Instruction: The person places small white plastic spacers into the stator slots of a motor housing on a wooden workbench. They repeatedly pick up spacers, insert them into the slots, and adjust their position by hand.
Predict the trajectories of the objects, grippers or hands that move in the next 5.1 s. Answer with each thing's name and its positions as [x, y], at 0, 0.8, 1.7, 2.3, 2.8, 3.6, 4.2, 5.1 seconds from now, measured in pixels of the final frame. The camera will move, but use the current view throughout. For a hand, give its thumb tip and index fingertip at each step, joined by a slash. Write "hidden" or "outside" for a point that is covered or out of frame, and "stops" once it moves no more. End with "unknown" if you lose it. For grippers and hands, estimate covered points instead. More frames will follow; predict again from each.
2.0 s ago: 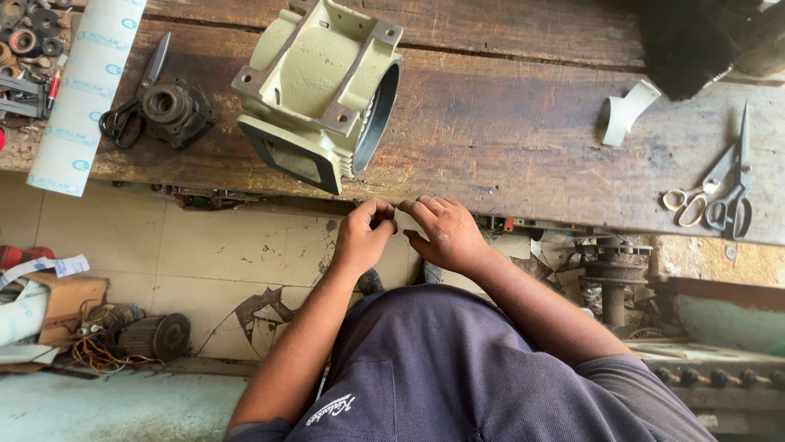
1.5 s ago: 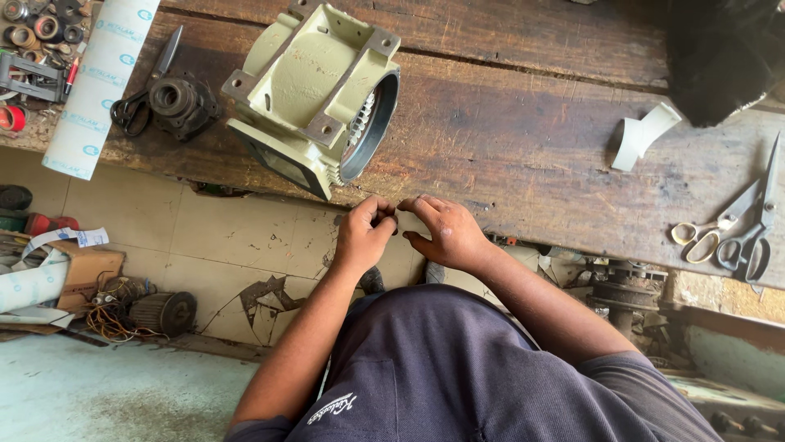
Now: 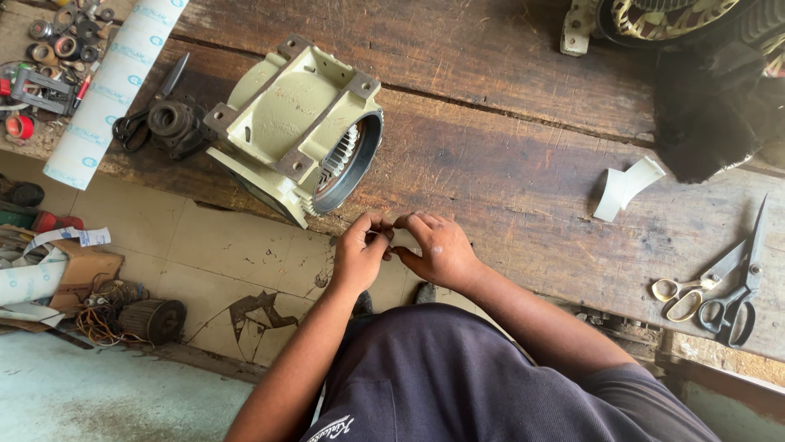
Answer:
white plastic spacer strip: [394, 231] [392, 235] [389, 230] [397, 239] [393, 242] [340, 184] stops
left hand: [387, 232]/[390, 225] [381, 234]/[384, 233] [383, 234]/[384, 228] [383, 236]/[384, 230] [378, 246]/[374, 235] [337, 260]/[333, 244] [347, 252]/[339, 218] [346, 251]/[341, 220]
right hand: [399, 253]/[399, 223] [396, 252]/[393, 223] [396, 254]/[393, 226] [398, 250]/[397, 229] [390, 251]/[389, 231] [338, 190]/[343, 179] [337, 185]/[336, 172] [335, 187]/[332, 174]

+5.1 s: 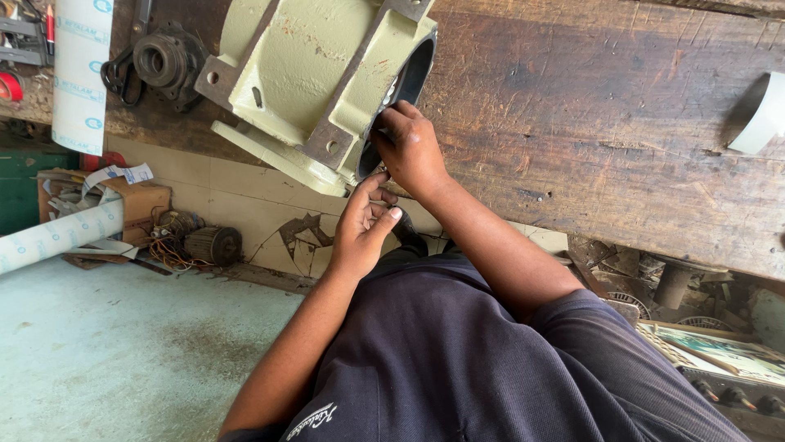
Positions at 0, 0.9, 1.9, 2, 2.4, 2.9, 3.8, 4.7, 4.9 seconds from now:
left hand: [397, 214]/[386, 175] [390, 208]/[388, 180] [386, 207]/[383, 179] stops
right hand: [375, 136]/[371, 120] [375, 141]/[381, 126] [385, 146]/[393, 142] [381, 143]/[392, 141] [385, 150]/[390, 134] [376, 147]/[385, 131] [381, 130]/[386, 126] [374, 132]/[385, 128] [373, 133]/[382, 127]

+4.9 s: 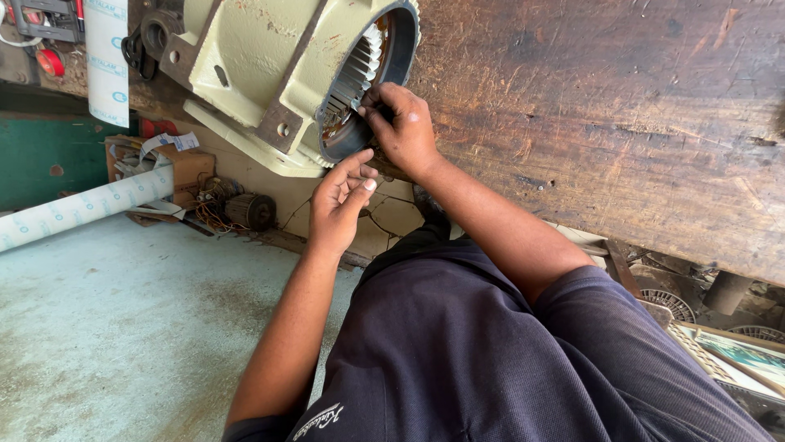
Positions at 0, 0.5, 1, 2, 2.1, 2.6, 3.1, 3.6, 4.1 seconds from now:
pale green motor housing: [292, 64] [292, 64] [292, 64] [292, 64] [292, 64] [292, 64] [292, 64] [292, 64] [283, 45]
left hand: [371, 183]/[369, 152] [371, 184]/[369, 152] [371, 183]/[368, 150] [374, 182]/[371, 150] [376, 183]/[371, 152] [378, 186]/[369, 147] [385, 175]/[376, 135] [347, 201]/[345, 181] [265, 161]/[186, 69]
right hand: [363, 110]/[372, 104] [363, 111]/[372, 105] [364, 111]/[359, 97] [368, 119]/[358, 99] [369, 123]/[356, 103] [376, 126]/[360, 101] [375, 120]/[361, 96] [357, 209]/[343, 199] [315, 189]/[315, 161]

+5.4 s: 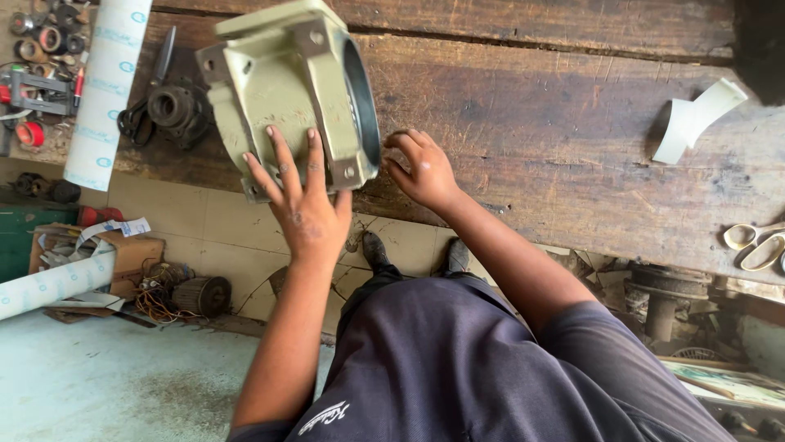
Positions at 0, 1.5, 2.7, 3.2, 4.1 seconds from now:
pale green motor housing: [292, 101] [307, 84] stops
left hand: [346, 186]/[316, 131] [327, 140]/[355, 81] [348, 121]/[376, 67] [346, 111]/[380, 62] [355, 109]/[380, 60]
right hand: [387, 161]/[388, 144] [369, 150]/[367, 129] [373, 145]/[371, 116] [383, 130]/[385, 123] [369, 121]/[376, 110]

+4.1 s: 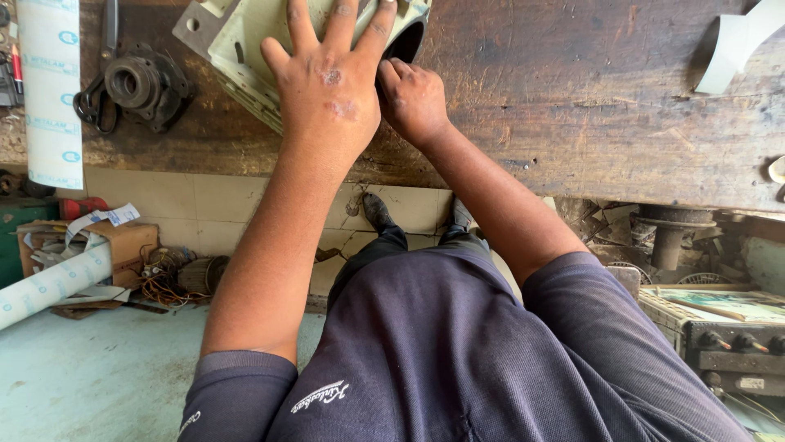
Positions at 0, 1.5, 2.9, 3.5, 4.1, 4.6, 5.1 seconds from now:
pale green motor housing: [304, 43] [307, 39] [299, 66] [298, 74] [306, 75] [300, 69] [306, 80]
left hand: [357, 66]/[385, 0] [352, 66]/[384, 5] [341, 108]/[275, 48] [367, 126]/[310, 40] [355, 145]/[319, 52] [357, 139]/[317, 63] [571, 188]/[581, 167]
right hand: [370, 78]/[377, 64] [362, 82]/[373, 60] [384, 215]/[379, 159] [400, 122]/[401, 107] [380, 124]/[371, 102] [415, 129]/[420, 121] [711, 57]/[780, 37]

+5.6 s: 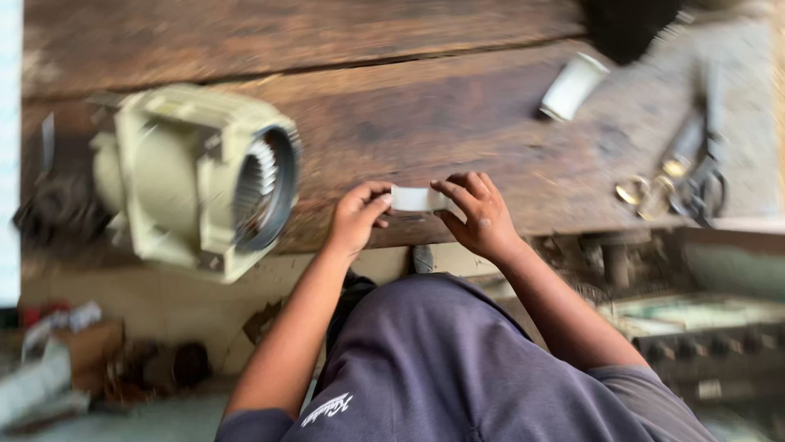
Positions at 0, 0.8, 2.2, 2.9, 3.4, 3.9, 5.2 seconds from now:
white plastic spacer strip: [415, 199] [336, 245] [349, 246] [340, 251] [319, 270] [319, 271] [349, 260]
left hand: [389, 194]/[396, 187] [338, 245]/[335, 241] [348, 246]/[344, 242] [344, 253]/[341, 247] [323, 269]/[321, 263] [325, 263]/[323, 260] [344, 261]/[342, 255]
right hand: [439, 213]/[434, 181] [350, 260]/[320, 237] [362, 257]/[345, 240] [349, 264]/[335, 246] [329, 288]/[317, 264] [328, 294]/[320, 267] [361, 271]/[346, 254]

